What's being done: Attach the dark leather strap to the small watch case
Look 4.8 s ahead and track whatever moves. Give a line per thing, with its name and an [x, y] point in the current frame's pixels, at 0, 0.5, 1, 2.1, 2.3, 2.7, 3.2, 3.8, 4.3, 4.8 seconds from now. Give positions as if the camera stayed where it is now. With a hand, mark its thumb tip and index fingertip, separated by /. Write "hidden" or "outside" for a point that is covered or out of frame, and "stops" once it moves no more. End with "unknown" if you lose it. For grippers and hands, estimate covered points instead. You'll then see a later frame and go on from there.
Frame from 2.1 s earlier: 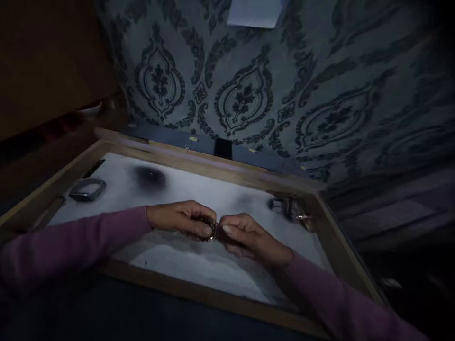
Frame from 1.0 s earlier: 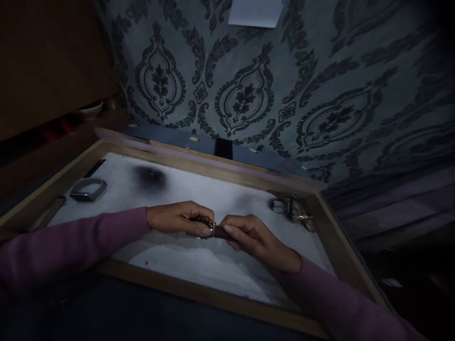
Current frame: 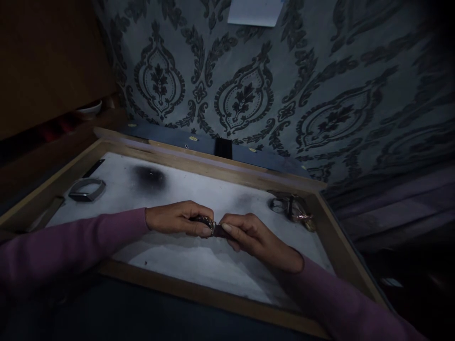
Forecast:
dark leather strap: [221, 231] [221, 231] [221, 230] [220, 233] [218, 232] [217, 234] [219, 235] [220, 240] [221, 243] [219, 240]
left hand: [215, 234]/[203, 236] [215, 232]/[203, 234] [216, 233]/[203, 234] [214, 236]/[203, 236] [212, 237]/[201, 237] [213, 239]/[201, 239] [213, 239]/[201, 237] [212, 244]/[201, 243] [210, 248]/[203, 247] [211, 247]/[198, 246]
right hand: [222, 225]/[232, 247] [222, 224]/[233, 246] [223, 223]/[232, 246] [221, 227]/[232, 248] [219, 228]/[226, 243] [219, 231]/[229, 247] [220, 225]/[228, 245] [219, 232]/[228, 252] [220, 233]/[227, 250] [218, 235]/[229, 254]

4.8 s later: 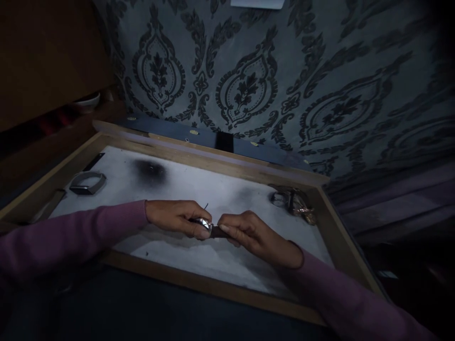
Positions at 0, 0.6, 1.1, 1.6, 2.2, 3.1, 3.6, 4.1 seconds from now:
small metal watch case: [203, 225] [208, 219] [211, 215] [208, 209] [210, 215] [207, 207] stops
dark leather strap: [219, 232] [221, 224] [221, 218] [224, 216] [228, 215] [222, 209] [223, 211] [219, 212]
left hand: [211, 238]/[198, 237] [214, 227]/[205, 226] [212, 219]/[206, 219] [217, 220]/[208, 220] [215, 230]/[209, 224] [208, 217]/[210, 211] [220, 210]/[212, 208] [218, 216]/[213, 213]
right hand: [219, 227]/[229, 246] [221, 221]/[228, 235] [223, 215]/[230, 230] [222, 208]/[232, 227] [227, 200]/[234, 220] [227, 202]/[230, 218] [228, 202]/[231, 216] [223, 206]/[224, 220]

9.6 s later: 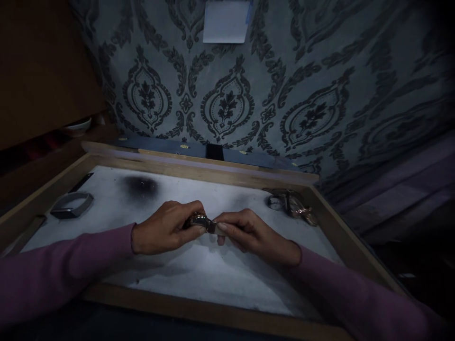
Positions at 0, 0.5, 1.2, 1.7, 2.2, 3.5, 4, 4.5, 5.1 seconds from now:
small metal watch case: [200, 221] [200, 221] [201, 220] [201, 222] [200, 223] [201, 225] [199, 231] stops
left hand: [204, 229]/[199, 228] [204, 229]/[198, 229] [206, 226]/[201, 226] [205, 227]/[200, 226] [204, 229]/[199, 230] [205, 232]/[198, 235] [211, 237]/[195, 243] [205, 235]/[197, 239] [207, 236]/[198, 241]
right hand: [216, 226]/[211, 239] [216, 227]/[212, 240] [218, 224]/[209, 231] [219, 224]/[208, 230] [215, 226]/[224, 247] [215, 226]/[229, 246] [215, 233]/[222, 250] [219, 232]/[227, 249] [221, 234]/[230, 251]

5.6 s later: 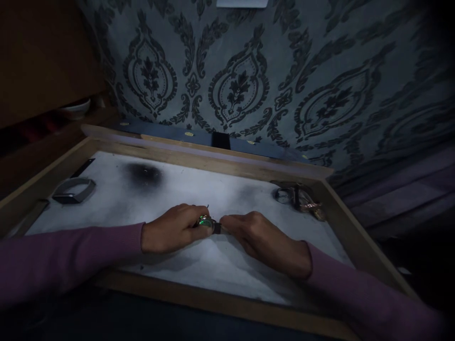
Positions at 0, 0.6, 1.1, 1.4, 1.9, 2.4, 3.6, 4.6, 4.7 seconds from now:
right hand: [235, 229]/[232, 243] [227, 228]/[228, 241] [226, 225]/[229, 240] stops

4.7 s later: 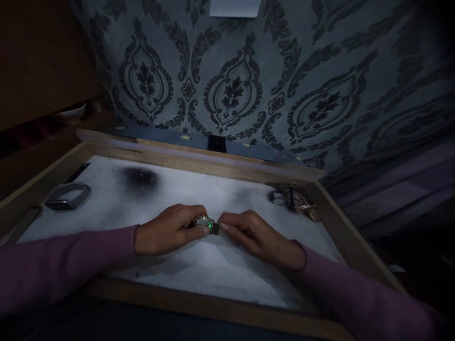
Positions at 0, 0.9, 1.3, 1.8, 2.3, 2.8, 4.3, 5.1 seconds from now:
dark leather strap: [216, 228] [217, 227] [217, 226] [217, 226] [217, 226] [216, 226] [219, 220] [219, 218]
left hand: [213, 229]/[200, 234] [212, 227]/[200, 232] [209, 227]/[200, 231] [209, 227]/[200, 231] [211, 226]/[200, 232] [209, 227]/[200, 231] [213, 220]/[203, 226] [213, 220]/[204, 226]
right hand: [219, 228]/[225, 242] [219, 224]/[228, 242] [218, 222]/[229, 242] [219, 222]/[229, 242] [218, 222]/[229, 242] [217, 222]/[226, 240] [222, 216]/[229, 238] [222, 215]/[231, 237]

